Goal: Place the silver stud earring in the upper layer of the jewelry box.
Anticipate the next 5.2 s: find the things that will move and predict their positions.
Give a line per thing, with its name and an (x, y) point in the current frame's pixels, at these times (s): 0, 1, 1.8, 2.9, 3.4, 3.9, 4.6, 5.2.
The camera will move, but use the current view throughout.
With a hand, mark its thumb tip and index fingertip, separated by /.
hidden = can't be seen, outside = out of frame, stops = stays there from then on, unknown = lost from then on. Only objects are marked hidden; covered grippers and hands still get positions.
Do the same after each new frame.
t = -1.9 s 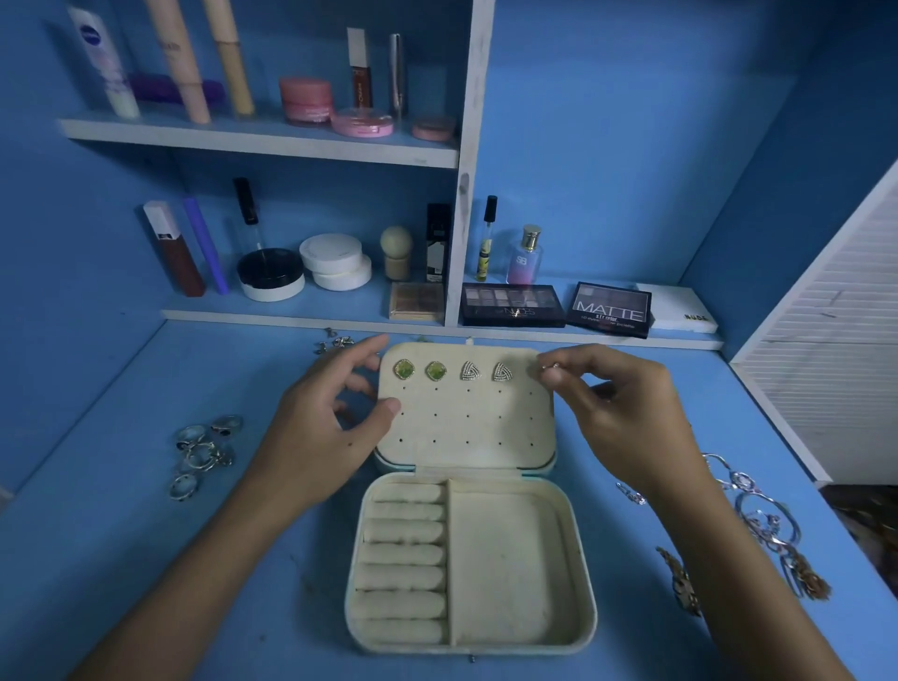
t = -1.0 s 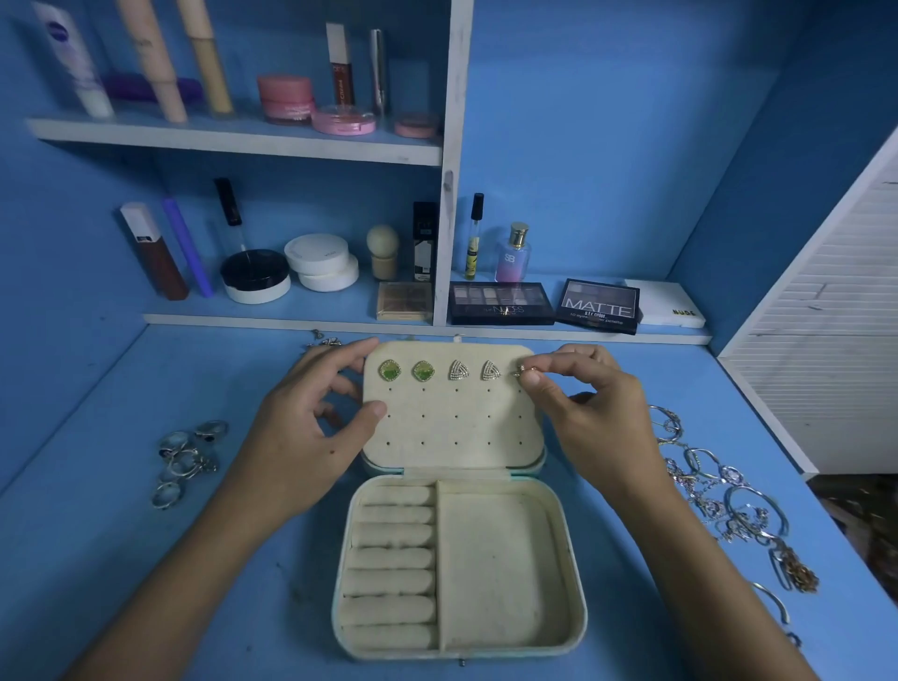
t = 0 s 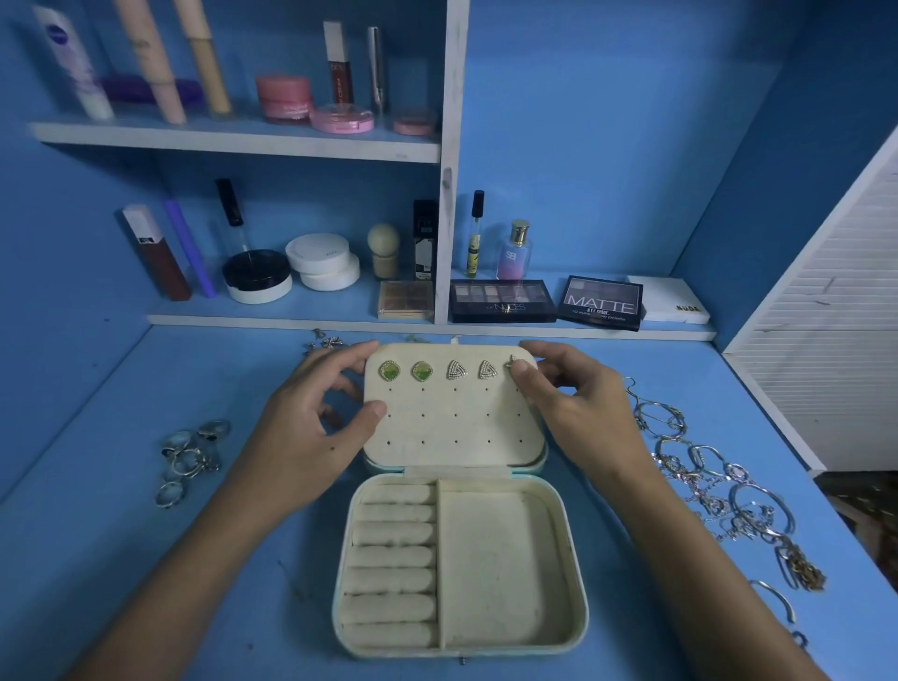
cream perforated jewelry box panel: (453, 407) (451, 417) (451, 417) (459, 409) (462, 463) (460, 492) stops
silver starfish stud earring: (515, 366) (509, 381) (507, 382) (534, 373) (555, 471) (555, 485) (550, 485) hidden
small metal earring back: hidden hidden hidden (414, 303) (474, 357) (532, 452) (559, 469) (561, 489)
left hand: (379, 407)/(380, 344) (399, 343)/(406, 340) (399, 345)/(403, 351) (408, 308)/(408, 306) (468, 364)/(473, 354) (536, 454)/(534, 446) (564, 468)/(558, 481) (572, 481)/(570, 498)
right hand: (518, 360)/(517, 347) (510, 371)/(509, 378) (510, 372)/(510, 378) (531, 377)/(539, 360) (556, 472)/(570, 457) (556, 505)/(570, 484) (550, 508)/(563, 484) (550, 508)/(562, 484)

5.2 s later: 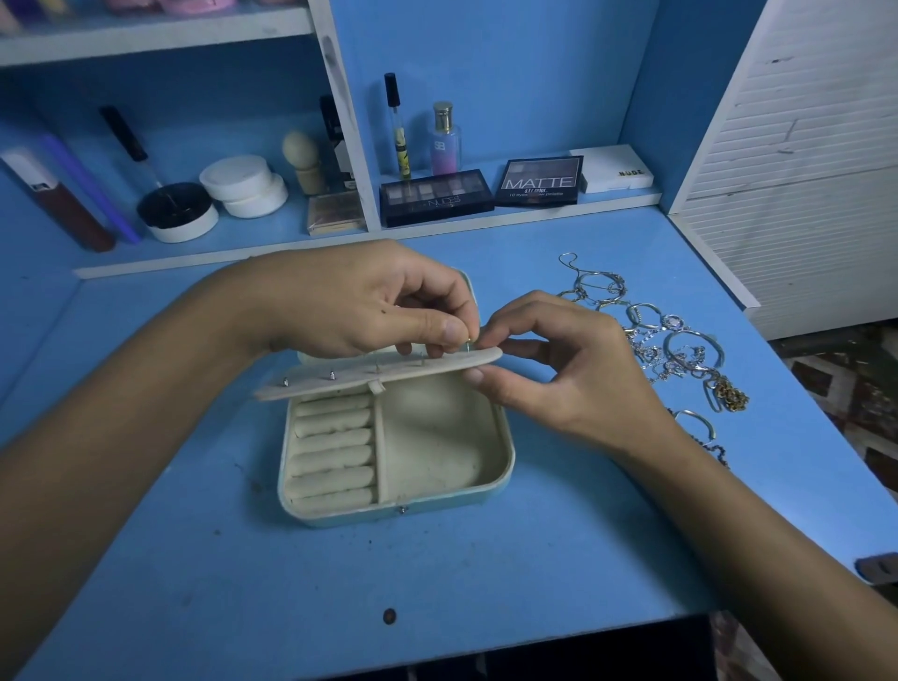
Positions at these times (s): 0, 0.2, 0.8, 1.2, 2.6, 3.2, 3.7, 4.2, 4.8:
cream perforated jewelry box panel: (377, 374) (378, 374) (378, 375) (378, 373) (373, 296) (386, 306) (389, 309) (390, 310) (378, 314)
silver starfish stud earring: hidden hidden hidden hidden (444, 248) (439, 259) (437, 264) hidden hidden
left hand: (475, 335)/(479, 353) (473, 340)/(479, 356) (472, 352)/(479, 362) (478, 350)/(477, 361) (235, 240)/(277, 249) (304, 315)/(293, 266) (306, 321)/(311, 310) stops
right hand: (468, 370)/(478, 347) (469, 371)/(480, 346) (469, 370)/(478, 347) (467, 370)/(478, 349) (442, 252)/(469, 270) (440, 260)/(463, 282) (441, 266)/(460, 286) (402, 219)/(404, 226) (281, 239)/(280, 241)

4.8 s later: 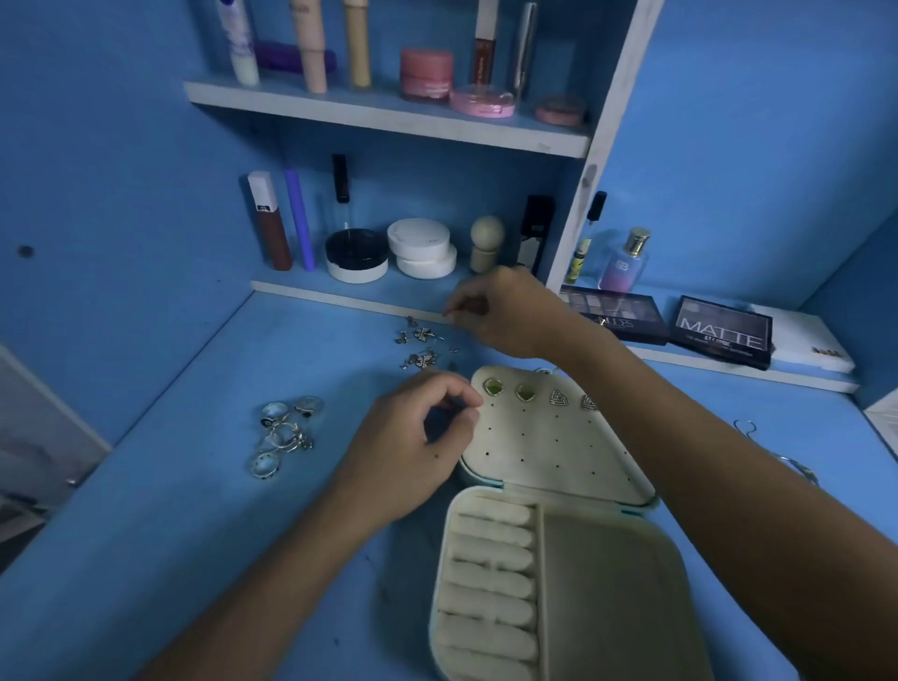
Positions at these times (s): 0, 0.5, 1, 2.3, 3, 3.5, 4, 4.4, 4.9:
cream perforated jewelry box panel: (551, 438) (548, 437) (550, 436) (561, 433) (571, 428) stops
silver starfish stud earring: hidden hidden (426, 335) (665, 396) (647, 443) (646, 423) (640, 423) (636, 422) (630, 418)
left hand: (470, 410)/(480, 406) (470, 411)/(478, 404) (469, 410)/(479, 405) (472, 413)/(482, 404) (497, 417)/(490, 354) (485, 413)/(484, 350) (485, 414)/(496, 342) (487, 413)/(499, 348) (483, 413)/(506, 351)
right hand: (454, 316)/(449, 316) (434, 333)/(417, 331) (435, 333)/(430, 333) (658, 401)/(661, 394) (644, 438)/(667, 447) (643, 429)/(648, 426) (634, 427)/(639, 428) (634, 423)/(648, 427) (633, 413)/(664, 377)

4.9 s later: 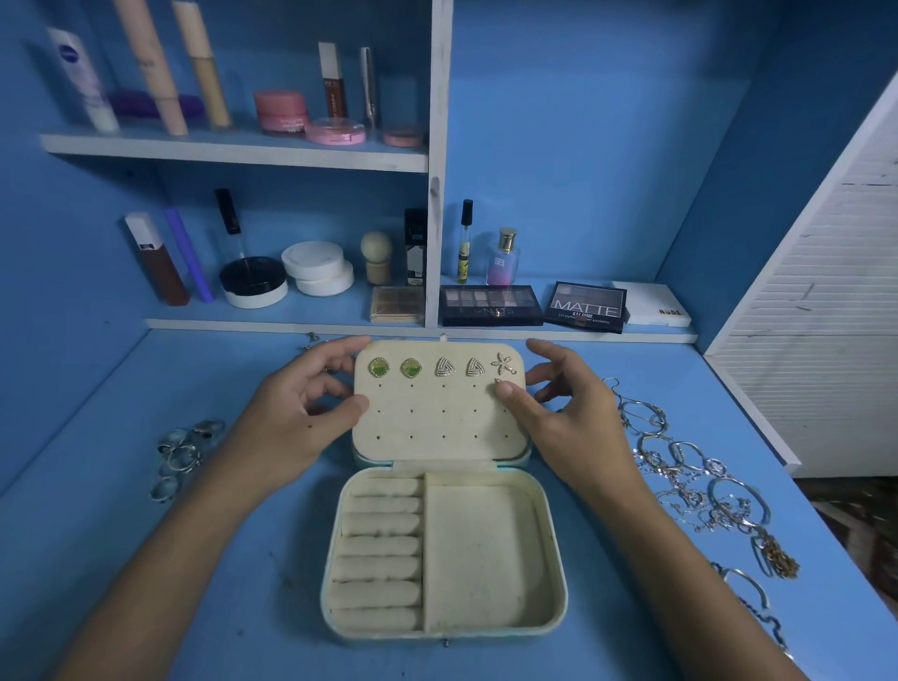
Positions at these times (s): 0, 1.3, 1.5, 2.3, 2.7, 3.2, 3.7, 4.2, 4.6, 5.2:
left hand: (367, 402)/(377, 343) (391, 346)/(408, 345) (398, 352)/(415, 344) (396, 353)/(412, 347) (398, 353)/(412, 348) (403, 353)/(409, 340) (399, 353)/(404, 345) (397, 352)/(406, 349) (403, 356)/(411, 354) (394, 345)/(398, 343)
right hand: (499, 381)/(524, 347) (490, 388)/(498, 376) stops

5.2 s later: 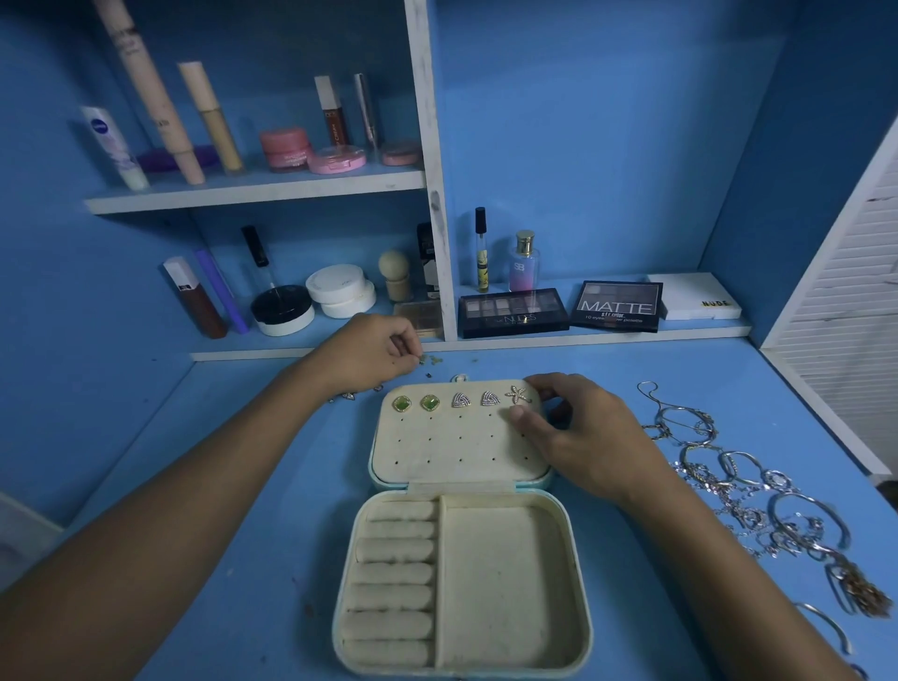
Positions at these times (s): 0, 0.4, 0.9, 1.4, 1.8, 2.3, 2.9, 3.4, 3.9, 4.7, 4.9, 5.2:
cream perforated jewelry box panel: (460, 433) (460, 430) (460, 431) (460, 425) (457, 419) (450, 434) (450, 501) (447, 519) (446, 523) stops
silver starfish stud earring: (514, 411) (514, 411) (513, 411) (514, 404) (518, 403) (526, 429) hidden hidden hidden hidden hidden hidden
small metal earring back: (428, 375) (428, 375) (433, 369) (408, 346) (399, 331) (415, 338) (473, 402) (519, 474) (543, 497) (553, 520) stops
left hand: (414, 362)/(417, 360) (421, 369)/(434, 367) (430, 370)/(435, 369) (401, 351)/(408, 349) (396, 333)/(408, 331) (419, 334)/(427, 326) (474, 394)/(488, 388) (512, 468)/(523, 462) (532, 484)/(541, 484) (547, 504)/(555, 508) (543, 500)/(552, 506) (548, 506)/(558, 511)
right hand: (506, 402)/(519, 384) (508, 404)/(520, 384) (507, 404)/(520, 382) (511, 401)/(521, 371) (513, 397)/(528, 363) (528, 431)/(541, 393) (554, 499)/(558, 483) (556, 516)/(560, 489) (551, 520)/(561, 491) stops

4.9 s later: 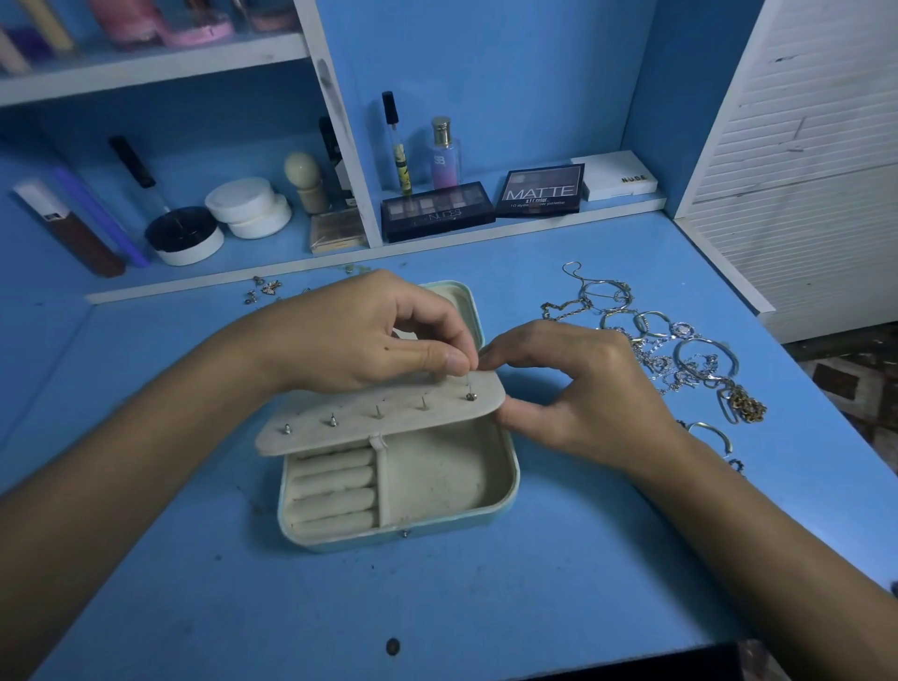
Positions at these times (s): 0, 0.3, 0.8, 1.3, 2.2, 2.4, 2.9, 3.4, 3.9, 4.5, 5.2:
cream perforated jewelry box panel: (380, 411) (381, 412) (380, 414) (380, 410) (376, 375) (372, 360) (366, 318) (383, 315) (391, 327) (391, 327) (382, 328)
left hand: (466, 367)/(476, 372) (471, 372)/(481, 375) (474, 378)/(481, 382) (472, 374)/(475, 382) (451, 336)/(451, 341) (365, 267)/(377, 285) (234, 263)/(272, 282) (302, 326)/(285, 270) (313, 344)/(310, 315) stops
right hand: (481, 387)/(486, 368) (478, 386)/(485, 367) (479, 386)/(484, 367) (480, 381)/(484, 364) (471, 361)/(483, 345) (464, 347)/(485, 343) (445, 305)/(452, 238) (442, 282)/(446, 239) (444, 297)/(441, 282) (441, 296)/(435, 283) (314, 244)/(313, 248)

